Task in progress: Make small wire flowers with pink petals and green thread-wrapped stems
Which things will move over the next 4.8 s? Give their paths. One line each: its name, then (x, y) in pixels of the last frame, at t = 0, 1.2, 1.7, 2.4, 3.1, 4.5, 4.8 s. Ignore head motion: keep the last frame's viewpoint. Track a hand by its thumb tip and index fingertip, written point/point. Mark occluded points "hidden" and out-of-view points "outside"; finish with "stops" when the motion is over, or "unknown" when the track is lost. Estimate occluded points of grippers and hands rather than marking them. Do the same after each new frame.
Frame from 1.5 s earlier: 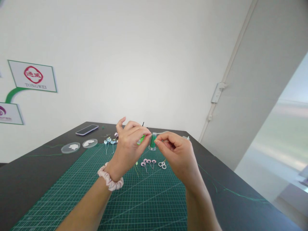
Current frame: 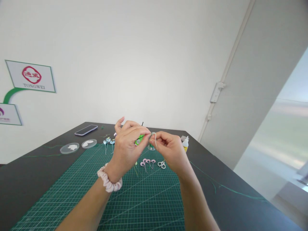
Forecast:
thin wire petal strip wrapped in pale thread: (155, 137) (160, 145) (158, 137) (160, 144) (160, 139) (159, 141) (159, 141)
left hand: (150, 132)/(152, 137) (155, 141)/(157, 147) (152, 134)/(154, 138) (155, 142)/(157, 145) (152, 135)/(154, 140) (154, 139)/(156, 144) (154, 140)/(156, 145)
right hand: (150, 139)/(152, 147) (156, 135)/(155, 140) (150, 137)/(153, 143) (158, 137)/(158, 142) (152, 138)/(155, 143) (157, 136)/(158, 141) (157, 136)/(157, 142)

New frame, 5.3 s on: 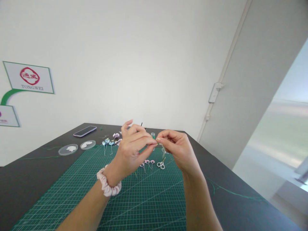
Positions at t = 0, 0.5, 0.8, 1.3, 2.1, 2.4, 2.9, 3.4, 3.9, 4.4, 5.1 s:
thin wire petal strip wrapped in pale thread: (162, 147) (159, 141) (159, 137) (159, 144) (160, 146) (158, 141) (159, 132) (159, 134) (157, 136) (158, 134) (158, 140)
left hand: (156, 141)/(157, 146) (152, 136)/(153, 141) (151, 136)/(153, 140) (155, 141)/(157, 145) (155, 140)/(156, 144) (151, 135)/(152, 140) (153, 138)/(155, 142) (155, 140)/(157, 145) stops
right hand: (155, 138)/(157, 143) (152, 141)/(155, 145) (155, 142)/(156, 146) (158, 139)/(158, 144) (156, 139)/(157, 143) (151, 143)/(154, 146) (157, 139)/(157, 145) (158, 138)/(158, 143) (158, 136)/(159, 141) stops

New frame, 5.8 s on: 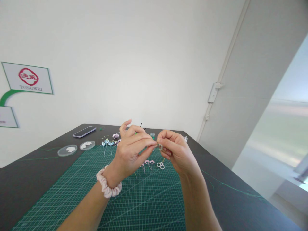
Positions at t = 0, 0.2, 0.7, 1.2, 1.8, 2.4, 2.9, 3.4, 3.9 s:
thin wire petal strip wrapped in pale thread: (161, 147) (161, 147) (160, 144) (158, 141) (157, 136) (161, 148) (160, 141) (158, 143) (160, 146)
left hand: (155, 142)/(157, 147) (154, 142)/(157, 147) (153, 139)/(156, 143) (151, 136)/(153, 139) (154, 142)/(157, 147) (154, 143)/(158, 148) (151, 137)/(153, 141) (152, 141)/(155, 146) (154, 141)/(156, 146)

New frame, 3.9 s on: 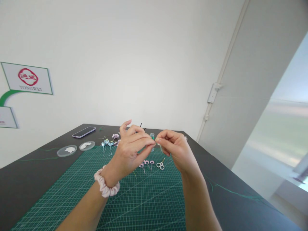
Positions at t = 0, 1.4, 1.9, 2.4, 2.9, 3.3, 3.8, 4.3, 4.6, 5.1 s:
thin wire petal strip wrapped in pale thread: (159, 146) (157, 142) (154, 140) (154, 136) (159, 146) (156, 140) (154, 138) (158, 144) (159, 145) (158, 138)
left hand: (154, 141)/(156, 146) (152, 140)/(154, 145) (150, 136)/(151, 141) (150, 138)/(152, 142) (154, 143)/(156, 149) (151, 136)/(152, 142) (151, 138)/(152, 142) (153, 143)/(155, 146) (153, 141)/(154, 146) (150, 137)/(154, 141)
right hand: (156, 138)/(157, 143) (156, 136)/(157, 141) (150, 142)/(154, 148) (152, 141)/(153, 148) (155, 136)/(157, 141) (147, 145)/(154, 150) (152, 142)/(153, 149) (158, 137)/(158, 142) (154, 139)/(155, 145) (150, 147)/(155, 156)

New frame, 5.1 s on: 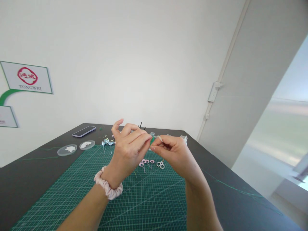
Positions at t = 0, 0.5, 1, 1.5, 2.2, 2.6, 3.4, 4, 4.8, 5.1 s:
thin wire petal strip wrapped in pale thread: (158, 137) (157, 142) (160, 145) (158, 139) (158, 136) (153, 134) (162, 174) (152, 203) (152, 199) (151, 203)
left hand: (150, 136)/(154, 140) (152, 141)/(156, 146) (153, 140)/(156, 145) (151, 134)/(153, 137) (149, 134)/(152, 137) (143, 132)/(146, 135) (151, 172)/(152, 178) (134, 195)/(140, 201) (140, 196)/(143, 200) (141, 200)/(143, 201)
right hand: (151, 146)/(155, 155) (158, 139)/(158, 145) (155, 139)/(157, 145) (148, 144)/(158, 153) (149, 148)/(152, 154) (162, 145)/(157, 141) (167, 187)/(170, 192) (171, 220)/outside (166, 212)/(167, 211) (165, 216)/(168, 225)

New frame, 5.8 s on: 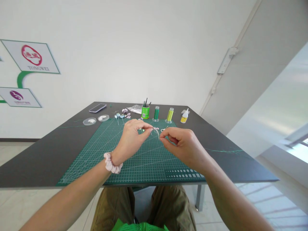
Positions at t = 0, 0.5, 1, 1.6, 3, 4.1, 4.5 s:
thin wire petal strip wrapped in pale thread: (157, 132) (155, 131) (160, 131) (161, 129) (162, 136) (156, 128) (157, 127)
left hand: (151, 129)/(154, 132) (152, 127)/(154, 129) (156, 127)/(156, 127) (158, 132)/(158, 132) (158, 142)/(158, 143) (153, 130)/(153, 132) (152, 131)/(154, 135)
right hand: (164, 138)/(162, 144) (160, 140)/(154, 142) (162, 140)/(159, 143) (165, 135)/(161, 129) (160, 130)/(162, 136) (159, 132)/(158, 140) (156, 134)/(156, 140)

